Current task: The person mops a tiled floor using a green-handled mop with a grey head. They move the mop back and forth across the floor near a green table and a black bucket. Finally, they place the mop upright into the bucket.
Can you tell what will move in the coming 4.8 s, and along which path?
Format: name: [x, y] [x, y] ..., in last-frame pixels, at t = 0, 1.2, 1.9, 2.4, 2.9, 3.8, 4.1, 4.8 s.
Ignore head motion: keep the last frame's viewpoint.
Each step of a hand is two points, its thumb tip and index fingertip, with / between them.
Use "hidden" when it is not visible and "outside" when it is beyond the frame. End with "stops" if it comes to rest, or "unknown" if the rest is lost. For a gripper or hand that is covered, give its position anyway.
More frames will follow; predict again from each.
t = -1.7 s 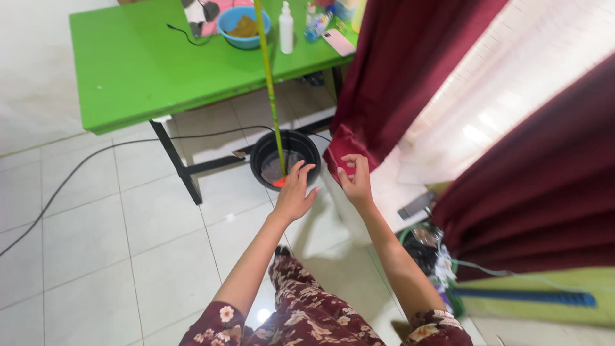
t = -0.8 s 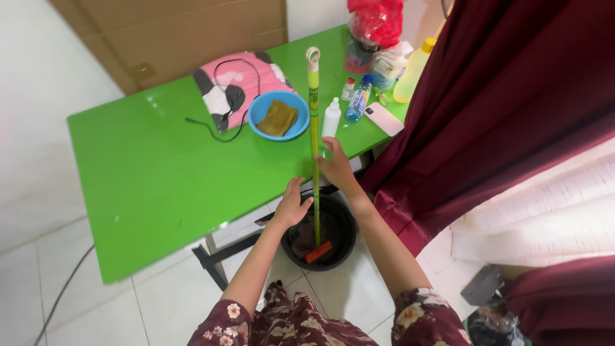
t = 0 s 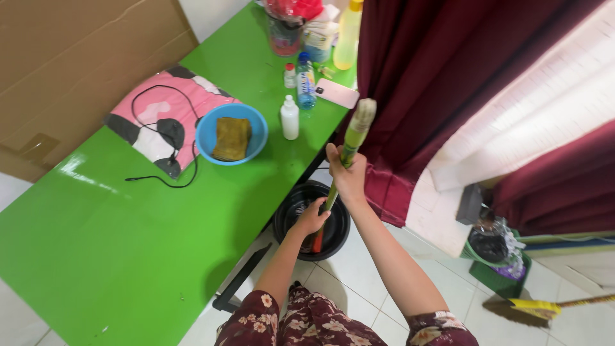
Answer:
green-handled mop with grey head: [333, 192] [394, 316] outside outside outside outside outside outside
left hand: [330, 211]/[327, 197] outside/[455, 340] outside outside outside outside outside outside
right hand: [330, 147]/[336, 168] outside outside outside outside outside outside outside

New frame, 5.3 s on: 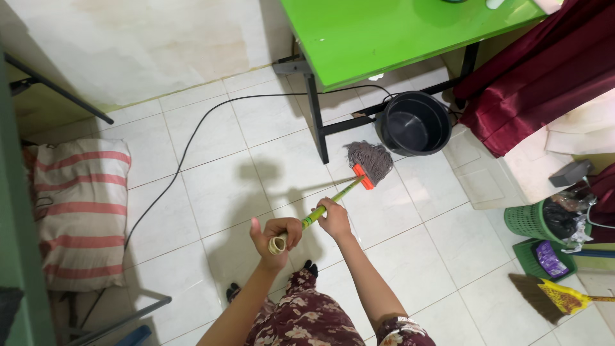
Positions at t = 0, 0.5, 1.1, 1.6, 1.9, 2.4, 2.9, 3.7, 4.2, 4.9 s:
green-handled mop with grey head: [339, 196] [255, 228] [190, 214] [249, 146] [277, 104] [268, 86] [232, 110] [195, 143] [256, 93] [195, 84]
left hand: [251, 221]/[284, 244] [86, 324]/[159, 293] [67, 330]/[96, 323] [211, 223]/[211, 221] [259, 174]/[256, 171] [238, 124]/[237, 126] [163, 136]/[169, 150] [73, 189]/[88, 197] [200, 141]/[200, 142] [112, 104]/[124, 115]
right hand: [314, 211]/[319, 209] [248, 239]/[243, 236] [193, 240]/[191, 238] [249, 181]/[254, 177] [281, 148]/[283, 145] [265, 127]/[270, 123] [225, 149]/[233, 146] [188, 173]/[196, 175] [252, 136]/[259, 135] [196, 125]/[205, 125]

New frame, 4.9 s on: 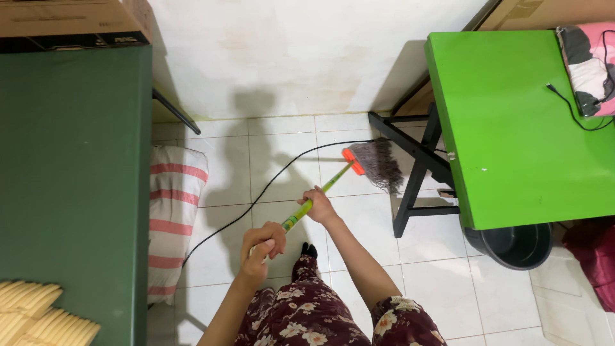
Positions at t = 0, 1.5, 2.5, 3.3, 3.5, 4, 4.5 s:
green-handled mop with grey head: [327, 186] [388, 196] [307, 209] [282, 264] [300, 274] [362, 290] [385, 312]
left hand: [271, 245]/[275, 252] [334, 234]/[329, 242] [236, 278]/[238, 287] [248, 283]/[273, 279] [299, 278]/[321, 264] [384, 324]/[392, 312] outside/[415, 343]
right hand: [299, 201]/[308, 203] [353, 210]/[360, 211] [278, 216]/[289, 221] [269, 301]/[276, 295] [302, 335]/[314, 332] outside outside

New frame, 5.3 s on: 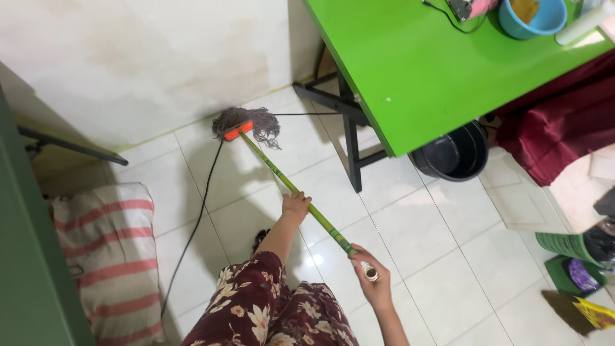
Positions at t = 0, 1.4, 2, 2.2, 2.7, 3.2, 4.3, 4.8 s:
green-handled mop with grey head: [283, 179] [276, 178] [183, 171] [190, 161] [245, 129] [269, 133] [271, 184] [339, 137]
left hand: [307, 213]/[307, 200] [333, 198]/[330, 202] [245, 173]/[228, 171] [250, 167]/[237, 171] [300, 153]/[292, 153] [321, 165]/[311, 161] [310, 194]/[302, 188] [363, 172]/[363, 166]
right hand: [351, 262]/[350, 256] [478, 296]/[469, 305] [283, 180]/[287, 192] [272, 166]/[284, 184] [305, 167]/[309, 189] [348, 175]/[353, 199] [367, 230]/[372, 250] [423, 196]/[420, 215]

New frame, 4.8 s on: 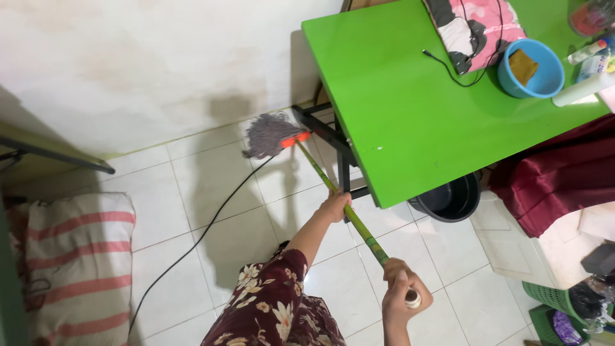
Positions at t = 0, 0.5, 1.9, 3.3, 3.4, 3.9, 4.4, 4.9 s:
green-handled mop with grey head: [325, 180] [330, 168] [132, 232] outside outside outside outside [259, 297]
left hand: [349, 211]/[349, 204] [354, 205]/[355, 201] [178, 238]/[180, 232] outside outside outside outside [277, 325]/[281, 310]
right hand: [402, 269]/[397, 290] [414, 254]/[414, 275] [196, 320]/[203, 331] outside outside outside outside outside

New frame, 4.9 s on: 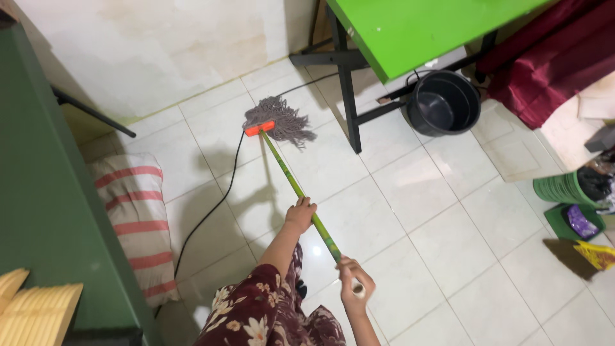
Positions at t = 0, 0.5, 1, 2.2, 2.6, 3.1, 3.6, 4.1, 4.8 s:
green-handled mop with grey head: [292, 182] [299, 150] [365, 212] [378, 202] [363, 158] [372, 172] [428, 253] [428, 269] [364, 183]
left hand: [311, 222]/[313, 210] [318, 186]/[321, 175] [385, 245]/[384, 236] [393, 241]/[395, 229] [373, 196]/[376, 183] [385, 212]/[386, 200] [455, 296]/[453, 283] [459, 321]/[459, 306] [369, 221]/[372, 204]
right hand: [345, 267]/[341, 279] [358, 201]/[357, 218] [465, 302]/[456, 318] [482, 293]/[469, 303] [419, 216]/[415, 222] [445, 235]/[442, 250] outside outside [410, 248]/[405, 253]

